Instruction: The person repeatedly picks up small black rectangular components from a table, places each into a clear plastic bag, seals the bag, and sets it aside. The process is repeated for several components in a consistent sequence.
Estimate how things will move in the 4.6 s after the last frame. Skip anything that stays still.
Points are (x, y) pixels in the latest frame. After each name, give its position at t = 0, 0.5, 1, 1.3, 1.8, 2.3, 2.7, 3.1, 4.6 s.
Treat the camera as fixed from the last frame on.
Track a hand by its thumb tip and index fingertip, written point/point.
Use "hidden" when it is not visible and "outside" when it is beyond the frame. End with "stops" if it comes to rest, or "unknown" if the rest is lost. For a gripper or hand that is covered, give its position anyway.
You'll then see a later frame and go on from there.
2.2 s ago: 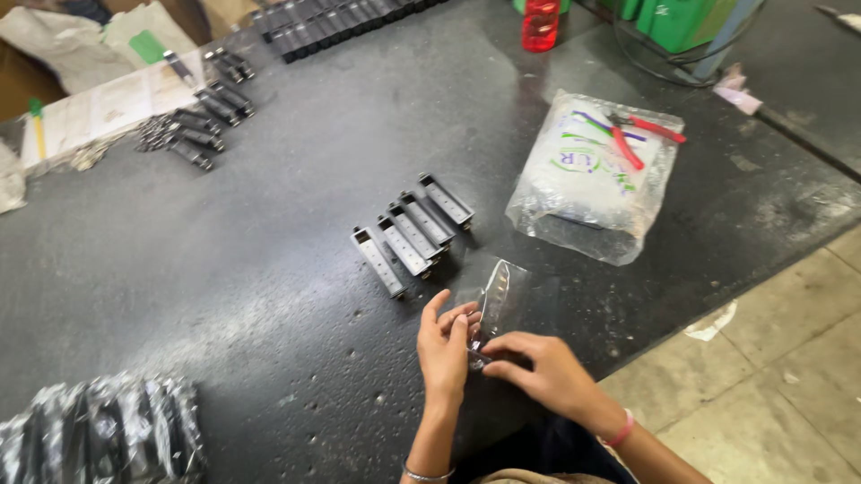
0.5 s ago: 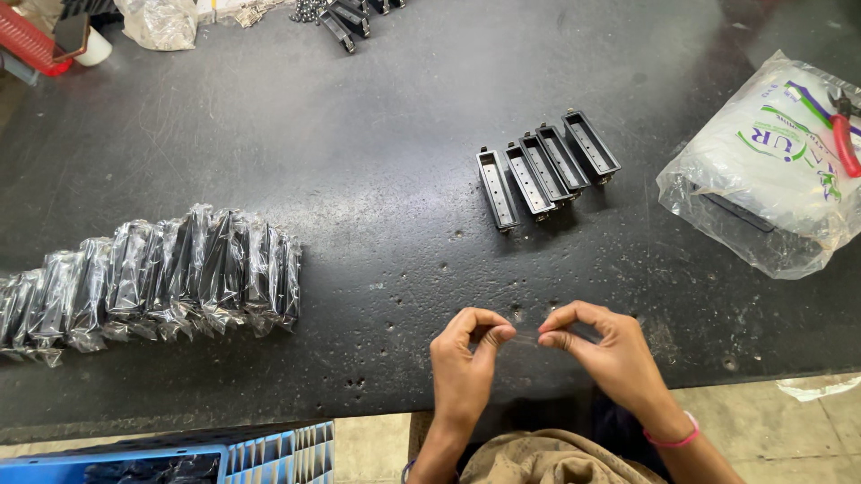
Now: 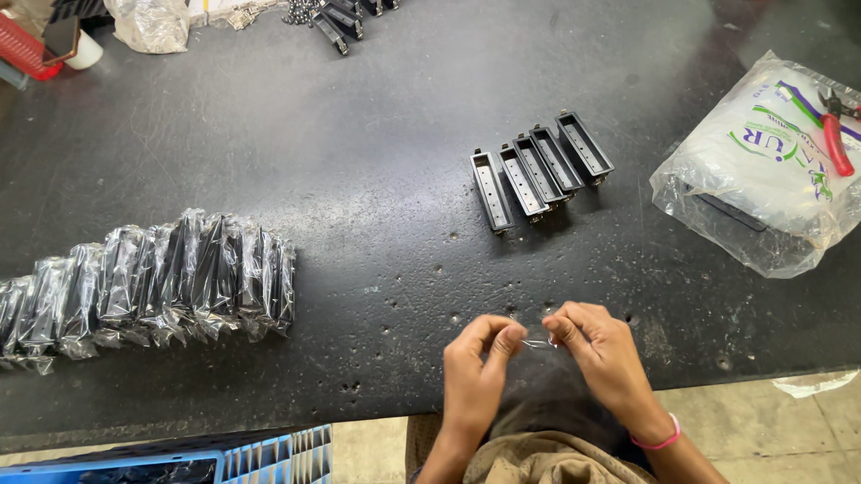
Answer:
clear plastic bag: (535, 376) (536, 376) (529, 369) (544, 385) (528, 367) (533, 379) (538, 383) (531, 378) (577, 310)
left hand: (514, 327)/(517, 334) (490, 318)/(490, 331) (506, 332)/(500, 327) (511, 329)/(508, 336) (490, 324)/(488, 323) (511, 341)/(532, 318) (509, 355)/(519, 340) (514, 355)/(507, 353) (567, 366)/(563, 354)
right hand: (546, 321)/(555, 335) (534, 341)/(535, 340) (546, 327)/(543, 318) (532, 332)/(536, 331) (542, 336)/(541, 329) (538, 341)/(548, 335) (535, 349)/(551, 338) (545, 343)/(531, 332) (548, 289)/(545, 263)

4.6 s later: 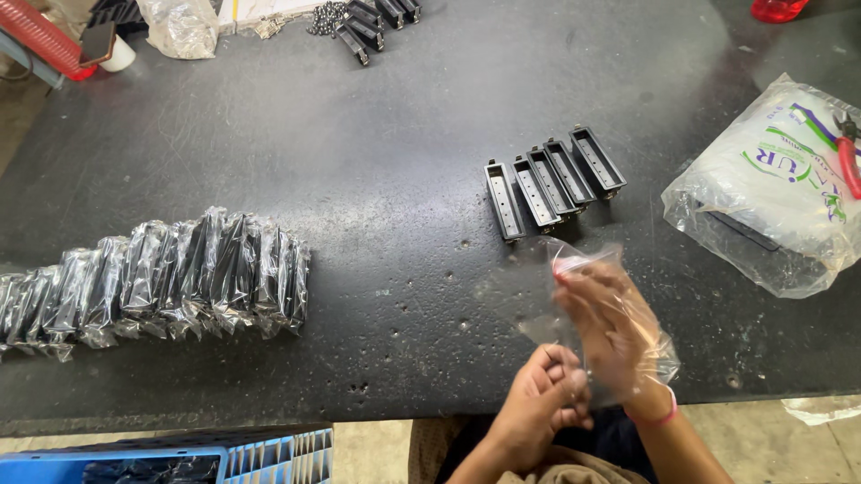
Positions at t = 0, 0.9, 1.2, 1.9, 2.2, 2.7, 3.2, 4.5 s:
clear plastic bag: (592, 320) (448, 300) (427, 295) (422, 287) (418, 286) (427, 292) (458, 303) (466, 299)
black rectangular component: (503, 202) (503, 202) (503, 202) (503, 202) (517, 238) (534, 335) (478, 290) (473, 288)
left hand: (580, 376)/(576, 364) (393, 289)/(385, 293) (381, 285)/(360, 271) (466, 301)/(458, 273) (465, 296)/(457, 270) (482, 306)/(472, 278) (522, 323)/(513, 288) (508, 358)/(495, 342)
right hand: (564, 298)/(562, 272) (473, 360)/(475, 292) (466, 358)/(467, 286) (506, 264)/(512, 236) (515, 279)/(534, 269) (576, 340)/(582, 346) (523, 327)/(518, 327) (511, 324)/(508, 312)

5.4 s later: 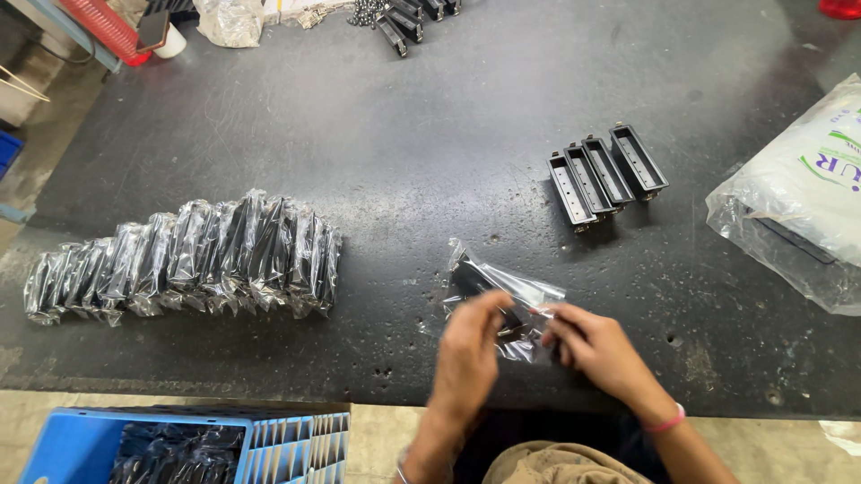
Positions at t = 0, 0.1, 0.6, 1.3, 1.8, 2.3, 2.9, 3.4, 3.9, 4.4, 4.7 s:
clear plastic bag: (506, 301) (505, 307) (521, 340) (505, 335) (515, 337) (512, 338) (530, 354) (532, 361) (538, 359) (526, 356) (509, 315)
black rectangular component: (484, 292) (491, 307) (508, 321) (496, 325) (509, 334) (517, 339) (534, 357) (532, 366) (535, 367) (525, 363) (505, 322)
left hand: (497, 318)/(506, 298) (481, 298)/(491, 276) (508, 314)/(503, 300) (493, 279)/(483, 281) (492, 278)/(488, 284) (483, 290)/(465, 283) (520, 331)/(512, 327) (529, 324)/(518, 320) (530, 346)/(513, 297) (539, 331)/(522, 292) (513, 313)/(496, 289)
right hand: (557, 327)/(545, 310) (574, 326)/(559, 313) (599, 328)/(580, 319) (595, 331)/(579, 322) (531, 322)/(536, 285) (542, 331)/(532, 311) (553, 351)/(540, 329) (549, 362)/(535, 338) (556, 360)/(541, 336) (544, 354)/(524, 318) (541, 322)/(545, 273)

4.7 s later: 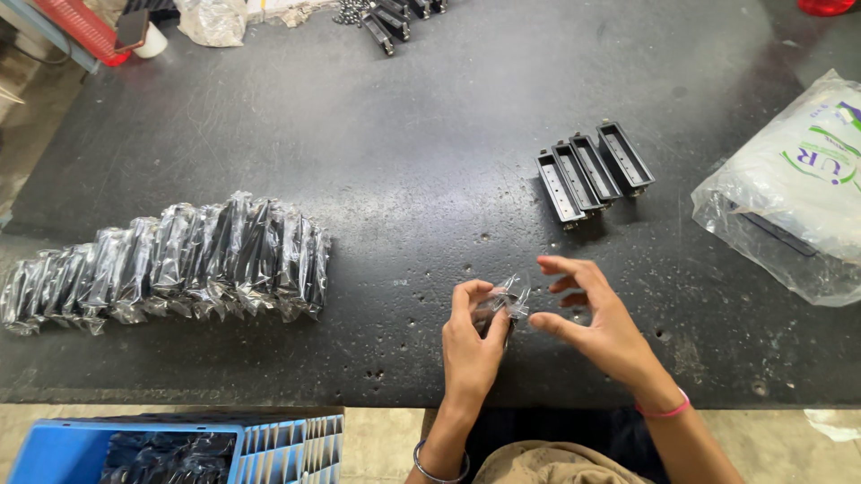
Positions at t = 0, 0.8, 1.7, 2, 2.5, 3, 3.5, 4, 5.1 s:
clear plastic bag: (502, 312) (517, 317) (521, 328) (524, 332) (524, 334) (522, 337) (522, 330) stops
black rectangular component: (498, 319) (510, 323) (513, 335) stops
left hand: (505, 310)/(488, 286) (514, 314)/(503, 296) (520, 331)/(518, 309) (509, 336)/(519, 312) (503, 343)/(520, 314) (509, 336)/(519, 312) (510, 331)/(519, 306) stops
right hand: (533, 318)/(537, 269) (540, 316)/(526, 289) (536, 314)/(527, 297) (535, 318)/(531, 306) (535, 316)/(524, 309) (538, 324)/(528, 312) (530, 315)/(524, 297) (545, 312)/(521, 300) (539, 320)/(516, 302)

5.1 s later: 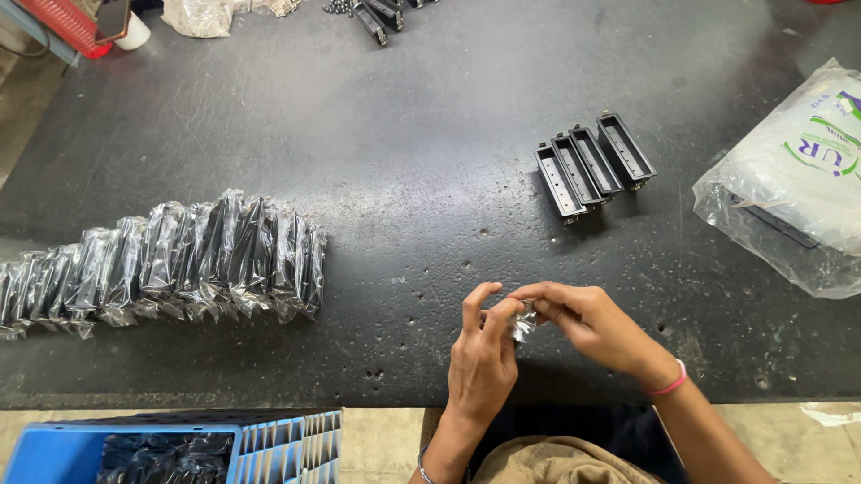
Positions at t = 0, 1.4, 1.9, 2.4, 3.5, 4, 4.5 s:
clear plastic bag: (522, 323) (510, 329) (540, 312) (527, 286) hidden hidden hidden
black rectangular component: (518, 329) (507, 333) (537, 314) (525, 289) hidden hidden hidden
left hand: (509, 321)/(515, 303) (521, 324)/(499, 309) (545, 319)/(517, 293) (529, 291)/(505, 276) (128, 168)/(84, 161) (90, 203)/(88, 189) (230, 234)/(200, 230)
right hand: (537, 312)/(514, 294) (538, 330)/(519, 304) (565, 303)/(552, 279) (552, 274)/(536, 241) (542, 298)/(532, 277) (540, 308)/(533, 290) (540, 306)/(534, 295)

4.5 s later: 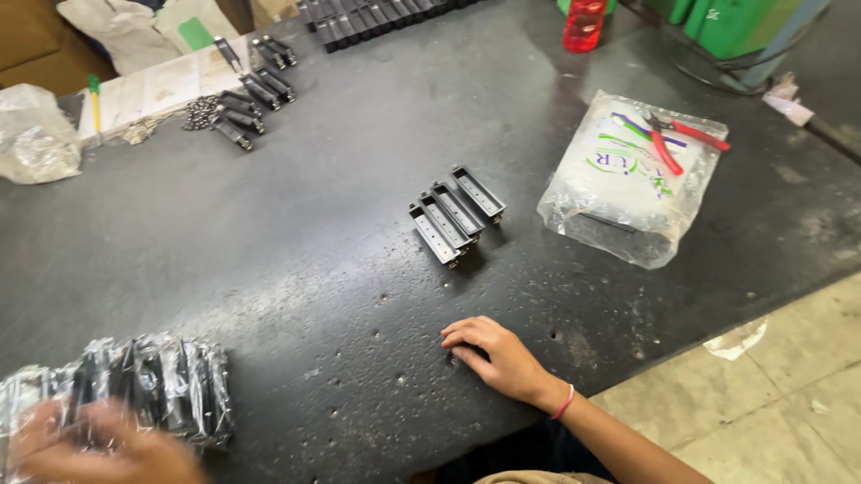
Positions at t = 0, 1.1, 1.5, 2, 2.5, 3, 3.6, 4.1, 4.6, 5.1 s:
black rectangular component: (433, 235) (404, 245) (396, 260) (395, 262) (394, 261) (397, 269) stops
black rectangular component: (445, 223) (445, 223) (435, 251) (435, 250) (429, 254) (430, 257) stops
black rectangular component: (459, 211) (457, 212) (459, 228) (456, 235) stops
black rectangular component: (478, 194) (478, 194) (478, 194) (478, 194) (480, 191) (485, 226) stops
clear plastic bag: hidden hidden hidden hidden hidden hidden hidden hidden (606, 226) (485, 347)
left hand: (93, 401)/(50, 410) (431, 272)/(431, 248) (441, 296)/(421, 263) (452, 284)/(445, 277) (443, 287)/(438, 281) (452, 296)/(433, 274) (480, 341)/(472, 327) (480, 343)/(476, 335) (474, 346)/(472, 338) (503, 370)/(496, 334)
right hand: (455, 356)/(447, 347) (457, 243)/(444, 236) (467, 264)/(447, 250) (478, 260)/(457, 238) (477, 214)/(479, 202) (517, 243)/(516, 225) (595, 185)/(623, 165) (619, 176)/(624, 179) (594, 230)/(593, 225) (525, 372)/(517, 348)

